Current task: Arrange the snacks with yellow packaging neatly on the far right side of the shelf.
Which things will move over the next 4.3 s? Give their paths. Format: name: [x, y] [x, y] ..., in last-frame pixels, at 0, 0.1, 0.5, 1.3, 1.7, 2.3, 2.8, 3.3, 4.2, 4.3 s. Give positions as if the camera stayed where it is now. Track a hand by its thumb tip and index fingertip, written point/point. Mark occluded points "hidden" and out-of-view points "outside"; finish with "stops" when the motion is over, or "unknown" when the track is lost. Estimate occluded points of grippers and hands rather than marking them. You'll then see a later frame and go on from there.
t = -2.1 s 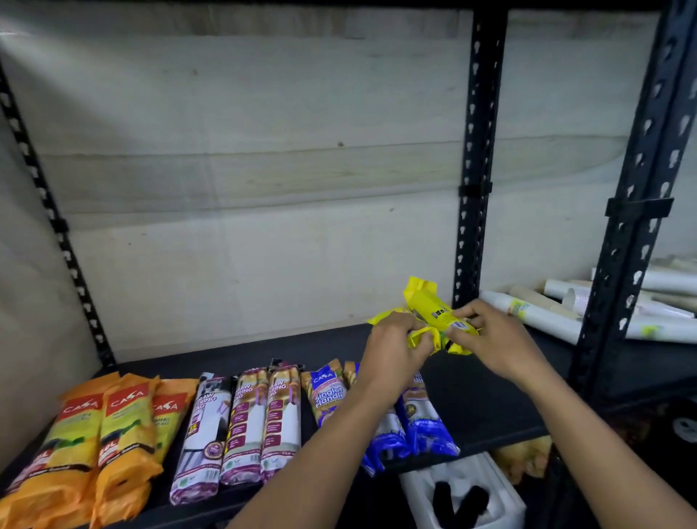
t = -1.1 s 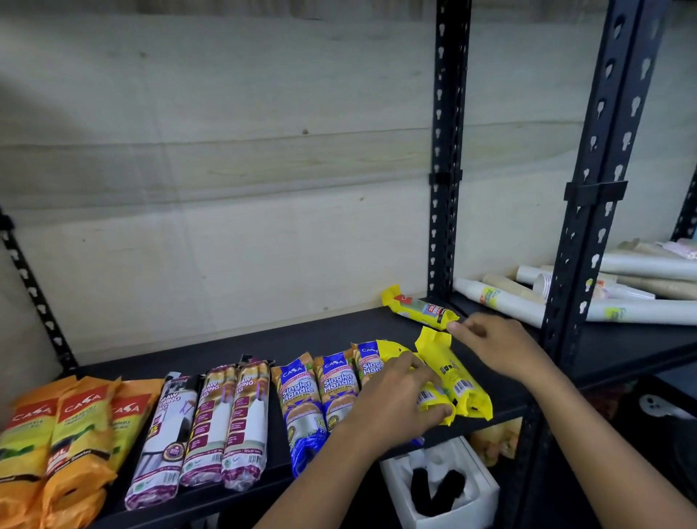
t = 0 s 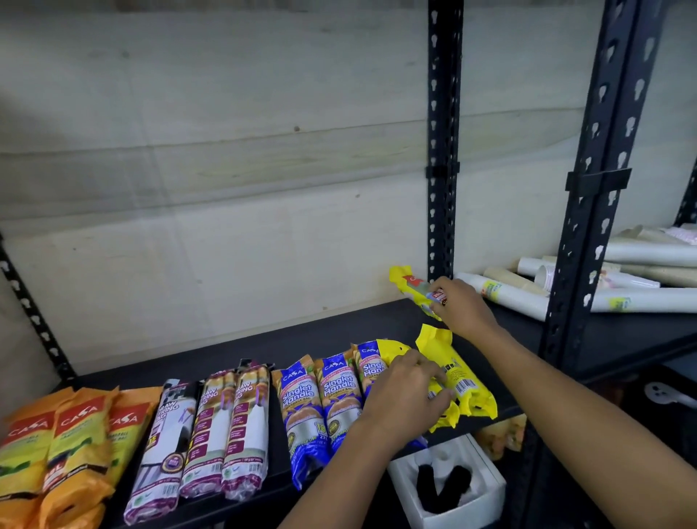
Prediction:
yellow snack pack: [427, 385] [428, 384] [415, 380] [403, 369] [410, 378] [410, 378] [410, 378] [423, 385] [424, 377] [422, 371]
yellow snack pack: [455, 371] [455, 371] [455, 371] [455, 373] [452, 359] [470, 363] [453, 365] [465, 373] stops
yellow snack pack: [418, 291] [428, 287] [484, 332] [488, 364] [495, 356] [499, 355] [489, 356] [485, 351] stops
left hand: [453, 385]/[445, 376] [455, 388]/[447, 378] [458, 394]/[448, 384] [471, 415]/[457, 370] [464, 417]/[484, 378] [495, 406]/[458, 344] [472, 402]/[479, 354] [446, 429]/[417, 373] [443, 413]/[436, 369] [447, 414]/[448, 364]
right hand: [433, 306]/[435, 295] [439, 304]/[443, 294] [497, 339]/[500, 333] [494, 400]/[500, 354] [513, 403]/[505, 366] [524, 396]/[508, 365] [518, 398]/[499, 373] [478, 394]/[478, 352] [474, 398]/[476, 353] [469, 405]/[475, 353]

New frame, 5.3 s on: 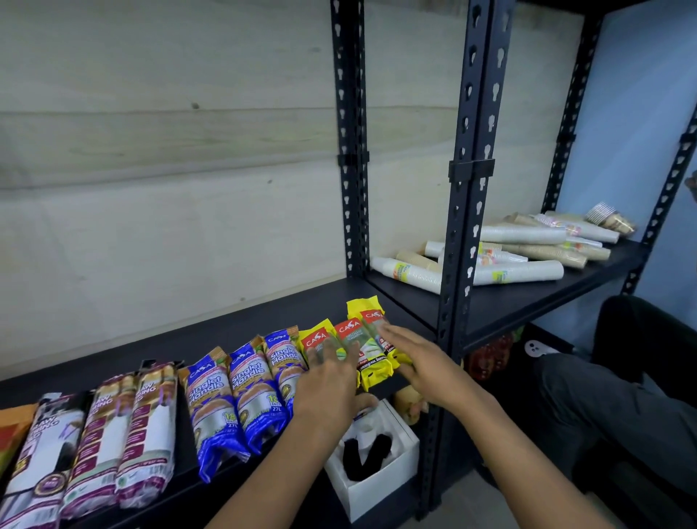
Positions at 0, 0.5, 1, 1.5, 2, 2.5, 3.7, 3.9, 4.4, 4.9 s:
yellow snack pack: [363, 351] [363, 349] [362, 349] [351, 350] stops
yellow snack pack: [377, 326] [377, 332] [375, 330] [368, 330] [362, 326] [355, 332] [371, 339] stops
blue snack pack: [212, 411] [212, 411] [212, 411] [212, 411] [184, 392] [191, 399] [198, 393] [192, 395] [190, 390] [186, 393]
blue snack pack: [256, 394] [256, 394] [256, 394] [256, 394] [217, 405] [227, 402] [236, 405] [231, 406] [231, 395] [226, 400]
blue snack pack: [288, 369] [288, 369] [288, 369] [288, 369] [288, 369] [288, 369] [264, 375] [260, 376] [260, 366] [254, 367]
left hand: [375, 394]/[354, 337] [369, 385]/[348, 335] [354, 388]/[346, 335] [314, 403]/[300, 361] [281, 436]/[266, 368] [263, 430]/[267, 378] [212, 483]/[229, 407] [237, 460]/[235, 390] [243, 463]/[249, 402] [250, 454]/[239, 392]
right hand: [401, 367]/[378, 327] [397, 372]/[375, 335] [396, 368]/[373, 336] [347, 388]/[334, 339] [346, 370]/[340, 331] [334, 388]/[327, 348] [289, 416]/[264, 375] [285, 429]/[261, 374] [262, 439]/[258, 394] [252, 447]/[248, 389]

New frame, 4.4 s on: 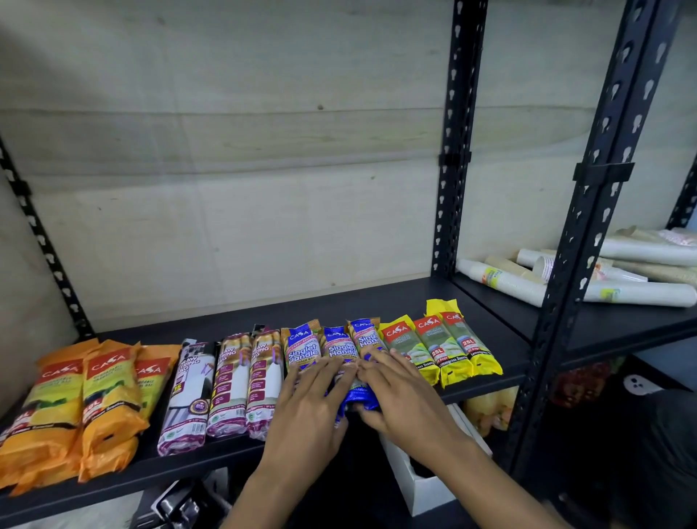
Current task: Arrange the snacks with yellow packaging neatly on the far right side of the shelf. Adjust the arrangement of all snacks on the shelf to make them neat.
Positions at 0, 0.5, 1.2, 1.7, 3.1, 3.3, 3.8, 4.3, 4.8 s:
blue snack pack: [368, 342] [366, 341] [367, 349] [368, 351] [378, 364] stops
maroon and white snack pack: [190, 396] [190, 396] [190, 396] [190, 396] [189, 378] [190, 380] [186, 380] [188, 391] [190, 386]
left hand: [341, 426]/[350, 373] [351, 419]/[344, 363] [363, 419]/[352, 357] [369, 420]/[352, 356] [255, 455]/[236, 378] [231, 449]/[228, 382] [200, 430]/[208, 398] [210, 426]/[182, 405] [226, 440]/[230, 387]
right hand: [360, 409]/[358, 369] [355, 413]/[352, 361] [358, 401]/[370, 344] [367, 388]/[367, 343] [256, 429]/[255, 364] [248, 436]/[237, 389] [247, 435]/[241, 390] [255, 446]/[245, 379] [259, 429]/[253, 368]

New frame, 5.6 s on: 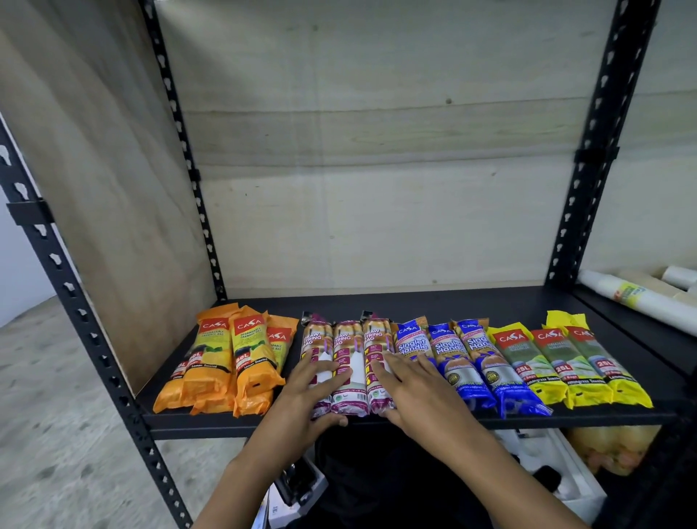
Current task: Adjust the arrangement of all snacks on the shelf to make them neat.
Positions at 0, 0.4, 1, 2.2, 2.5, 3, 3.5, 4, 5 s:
blue snack pack: [415, 346] [415, 346] [415, 346] [422, 353] [371, 371] stops
blue snack pack: [498, 369] [498, 369] [498, 369] [479, 336] [493, 367] stops
maroon and white snack pack: [317, 360] [315, 360] [317, 359] [298, 352] stops
maroon and white snack pack: [350, 368] [350, 365] [349, 366] [349, 406] stops
maroon and white snack pack: [380, 364] [379, 361] [380, 361] [379, 407] stops
pair of orange snack packs: [233, 353] [233, 353] [233, 353] [233, 353] [233, 353] [231, 353] [250, 339] [351, 341] [358, 351]
orange snack pack: [212, 405] [212, 405] [212, 405] [212, 405] [212, 405] [212, 405] [212, 405] [212, 405] [217, 357]
orange snack pack: [279, 346] [279, 346] [279, 346] [279, 346] [279, 346] [279, 346] [279, 346] [279, 346] [262, 358]
left hand: [346, 417]/[351, 368] [346, 412]/[350, 366] [355, 414]/[347, 360] [446, 390]/[440, 352] [300, 364]/[296, 344] [228, 392]/[222, 346] [230, 377]/[248, 349] [332, 379]/[349, 347] [218, 424]/[235, 378]
right hand: [379, 403]/[371, 352] [375, 405]/[372, 350] [366, 428]/[369, 346] [453, 414]/[462, 336] [360, 412]/[365, 332] [234, 399]/[238, 338] [258, 373]/[262, 334] [361, 378]/[362, 335] [245, 396]/[244, 355]

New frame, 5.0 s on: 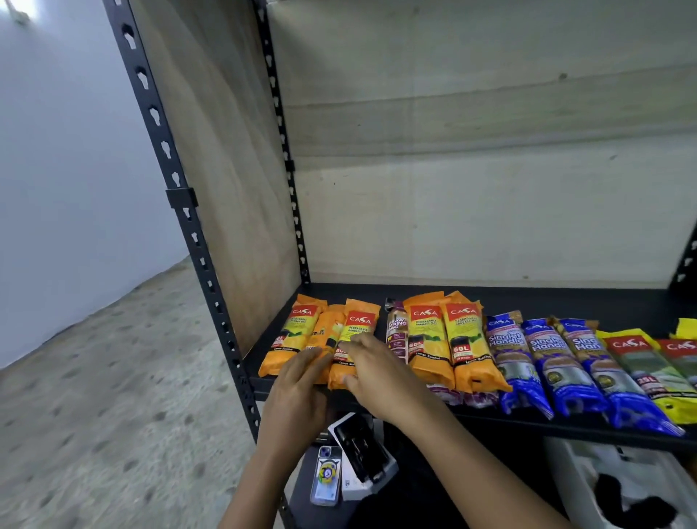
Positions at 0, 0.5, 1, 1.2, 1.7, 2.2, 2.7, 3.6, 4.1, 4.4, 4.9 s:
orange snack pack: [293, 334] [293, 334] [293, 334] [295, 328] [303, 324] [312, 325] [314, 324] [314, 321] [309, 339] stops
orange snack pack: [323, 333] [321, 342] [325, 341] [327, 341] [330, 341] [338, 343] [339, 342] [340, 338] [337, 344] stops
orange snack pack: [354, 339] [355, 338] [363, 335] [362, 335] [362, 333] [367, 332] [368, 331] [368, 329] [371, 339] stops
left hand: [314, 394]/[329, 355] [321, 387]/[325, 367] [315, 361]/[320, 345] [311, 364]/[314, 358] [319, 349]/[318, 332] [331, 353]/[330, 333] [333, 352]/[332, 333] [334, 344]/[329, 330] [423, 369]/[428, 329] [447, 389]/[449, 336] [422, 366]/[432, 335]
right hand: [342, 372]/[339, 335] [345, 382]/[338, 352] [357, 379]/[348, 350] [359, 381]/[348, 350] [356, 376]/[350, 335] [358, 372]/[357, 335] [362, 376]/[359, 338] [350, 373]/[353, 327] [448, 350]/[453, 308] [470, 390]/[458, 332] [461, 372]/[452, 331]

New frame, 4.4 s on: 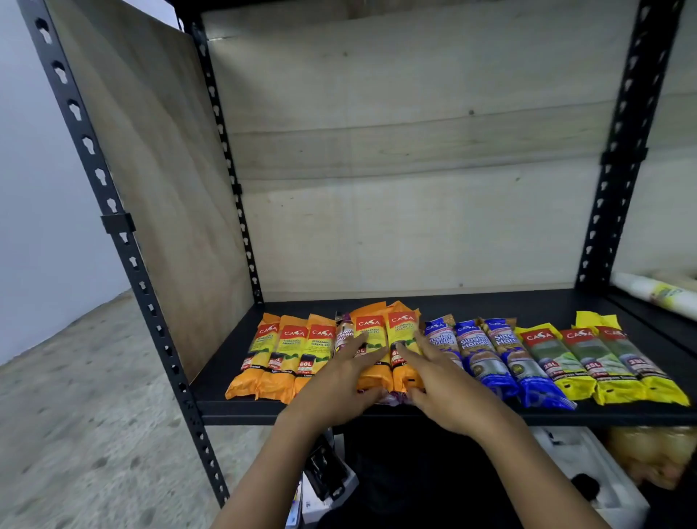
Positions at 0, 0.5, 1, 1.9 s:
pair of orange snack packs: [389, 346] [382, 341] [292, 336] [286, 345]
left hand: [387, 390]/[387, 341] [364, 371]/[373, 341] [272, 370]/[278, 339] [280, 361]/[274, 338]
right hand: [406, 388]/[394, 336] [397, 372]/[389, 336] [299, 365]/[301, 332] [283, 378]/[290, 338]

